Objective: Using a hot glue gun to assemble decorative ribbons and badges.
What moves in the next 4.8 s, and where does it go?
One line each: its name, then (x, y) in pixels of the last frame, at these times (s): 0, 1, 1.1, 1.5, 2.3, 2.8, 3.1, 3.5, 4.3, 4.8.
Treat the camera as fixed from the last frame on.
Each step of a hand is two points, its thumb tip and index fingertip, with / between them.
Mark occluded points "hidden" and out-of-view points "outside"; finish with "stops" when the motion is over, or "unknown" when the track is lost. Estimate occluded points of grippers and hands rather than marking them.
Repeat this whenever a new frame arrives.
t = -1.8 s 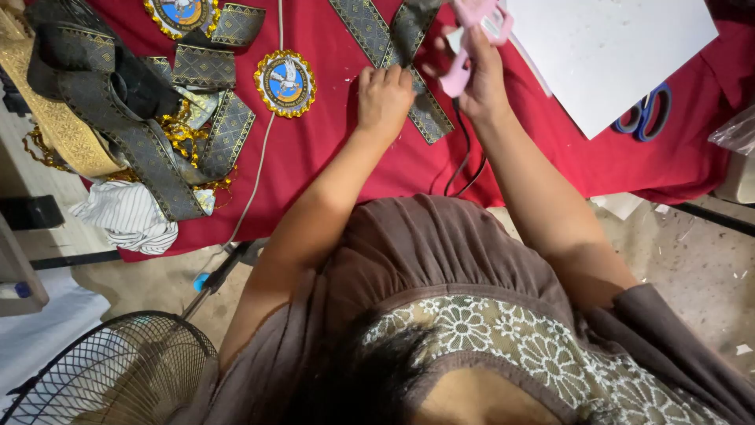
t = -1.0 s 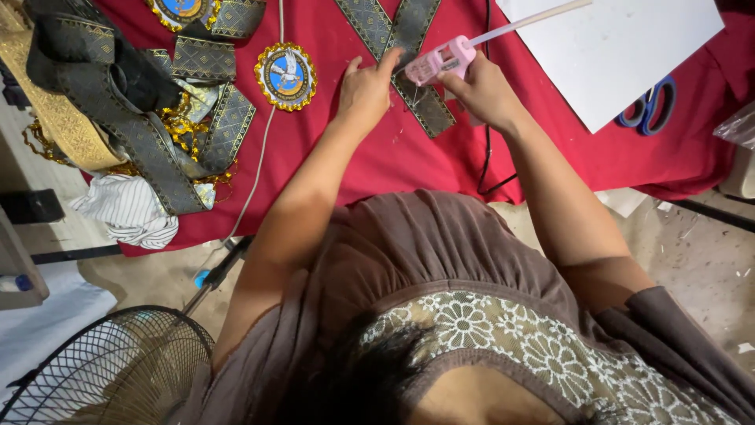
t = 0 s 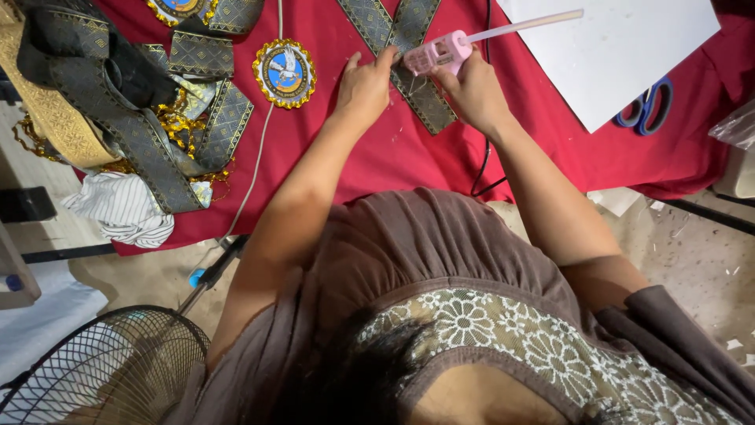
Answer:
pink hot glue gun: (441, 56) (461, 57) (503, 45) (628, 29) (614, 33) (614, 33) (614, 33) (614, 33) (621, 19) (519, 17)
left hand: (380, 76)/(393, 47) (385, 86)/(395, 56) (401, 93)/(399, 60) (411, 108)/(404, 71) (408, 108)/(401, 67) (412, 114)/(400, 70) (409, 121)/(397, 87) (383, 91)/(363, 68) (392, 81)/(390, 74) (394, 89)/(396, 72)
right hand: (438, 69)/(455, 56) (456, 75)/(469, 58) (501, 63)/(497, 57) (606, 40)/(624, 35) (382, 114)/(385, 66) (383, 97)/(394, 52) (386, 86)/(397, 42) (390, 84)/(399, 40) (609, 34)/(621, 22) outside

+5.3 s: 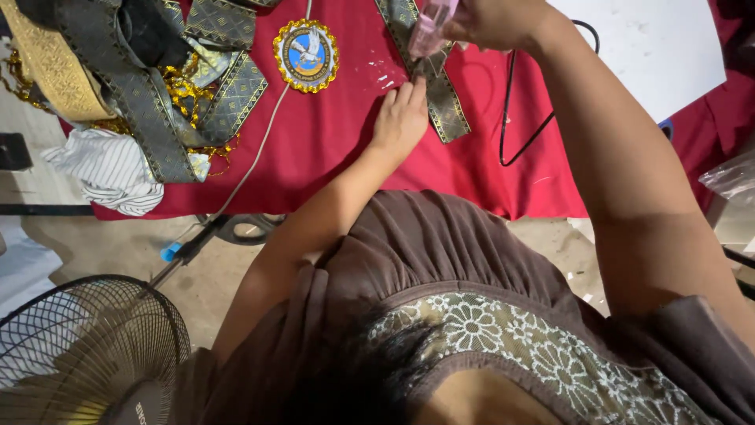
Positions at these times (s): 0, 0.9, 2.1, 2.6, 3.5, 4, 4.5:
pink hot glue gun: (434, 21) (443, 14) (669, 69) (680, 66) stops
crossed gray and gold ribbon: (425, 61) (428, 58) (439, 57) (439, 57) (439, 57) (449, 41) (437, 42)
left hand: (420, 103)/(416, 86) (419, 102)/(418, 82) (450, 113)/(438, 65) (444, 130)/(432, 91) (450, 107)/(439, 84) (473, 56)/(457, 33) (451, 39)/(442, 37)
right hand: (443, 33)/(454, 29) (450, 15)/(440, 15) (644, 101)/(673, 102) (438, 95)/(445, 56) outside/(497, 4) outside (524, 37)/(509, 35)

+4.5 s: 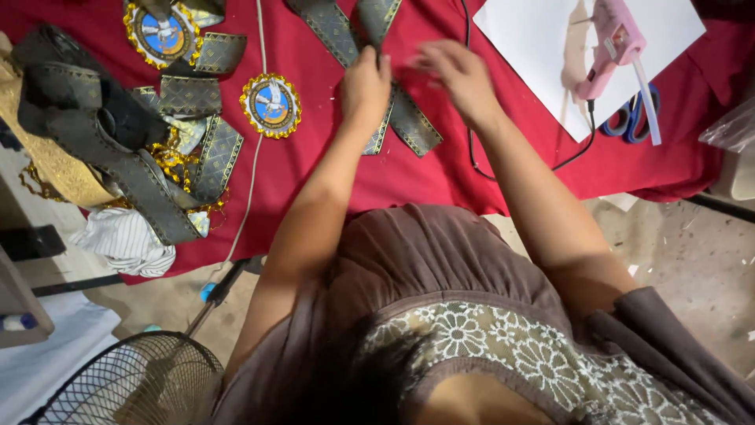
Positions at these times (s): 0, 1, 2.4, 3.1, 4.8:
pink hot glue gun: (616, 42) (605, 38) (415, 58) (475, 62) (608, 27)
left hand: (383, 59)/(373, 60) (363, 71)/(371, 79) (367, 69)/(370, 81) (382, 86)/(381, 67) (386, 88)/(393, 54)
right hand: (441, 49)/(430, 48) (616, 6)/(624, 11) (417, 72)/(430, 60) (481, 80)/(483, 71) unknown

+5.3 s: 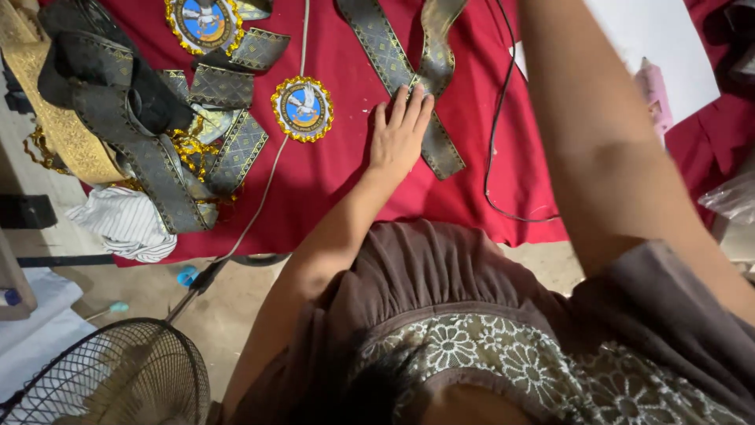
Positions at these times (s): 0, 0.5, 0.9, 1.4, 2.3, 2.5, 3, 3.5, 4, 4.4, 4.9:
pink hot glue gun: (655, 99) (655, 99) (655, 99) (655, 99) (677, 112) (702, 132) (720, 128) (691, 122) (501, 84) (462, 67) (454, 64)
round blue eagle badge with gold trim: (302, 109) (302, 109) (302, 109) (302, 109) (328, 104) (361, 94) (397, 109) (384, 113) (396, 151) (414, 176) (415, 178)
left hand: (417, 126)/(427, 96) (415, 130)/(426, 99) (396, 159)/(396, 139) (395, 150)/(396, 142) (328, 104)/(298, 76) (345, 83)/(334, 73) (371, 101)/(364, 92) (357, 108)/(353, 100) (376, 132)/(376, 126) (415, 158)/(415, 146) (416, 160)/(415, 148)

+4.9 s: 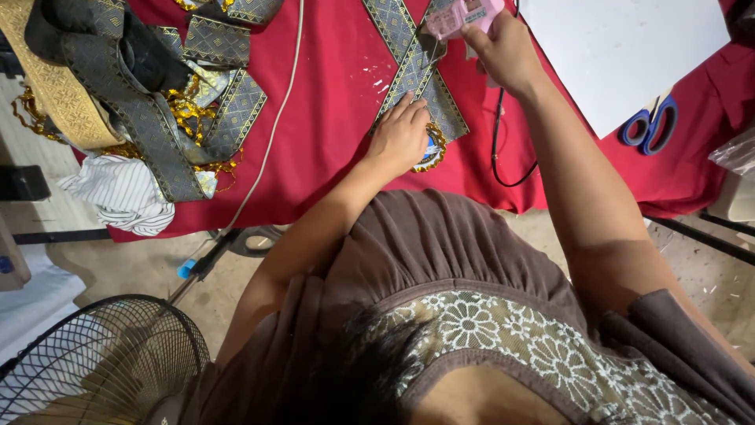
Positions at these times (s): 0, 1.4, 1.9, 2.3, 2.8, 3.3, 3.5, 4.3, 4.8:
pink hot glue gun: (468, 15) (463, 56) (451, 53) (433, 38) (435, 23) (453, 16) (440, 25) (452, 29) (441, 38)
right hand: (467, 27)/(477, 38) (468, 69)/(477, 67) (455, 67)/(469, 62) (439, 53)/(449, 47) (441, 38)/(454, 30) (456, 26)/(472, 31) (447, 36)/(456, 35) (455, 44)/(467, 40) (446, 54)/(459, 31)

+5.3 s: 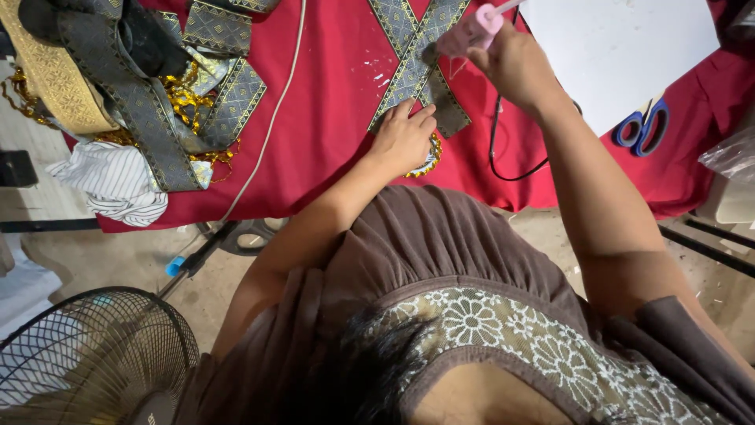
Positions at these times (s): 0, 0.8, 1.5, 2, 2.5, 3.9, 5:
pink hot glue gun: (471, 35) (443, 47) (495, 42) (652, 42) (646, 60) stops
round blue eagle badge with gold trim: (419, 150) (421, 152) (423, 151) (426, 154) (427, 94) (424, 52) (427, 48)
left hand: (425, 137)/(428, 122) (426, 136)/(429, 122) (428, 137)/(430, 121) (431, 139)/(436, 125) (401, 86)/(402, 78) (398, 43)/(395, 32) (401, 34)/(400, 25)
right hand: (473, 52)/(489, 37) (448, 67)/(462, 42) (491, 62)/(497, 54) (653, 44)/(631, 41) (654, 85)/(649, 92) (453, 46)/(460, 44) (457, 42)/(462, 45)

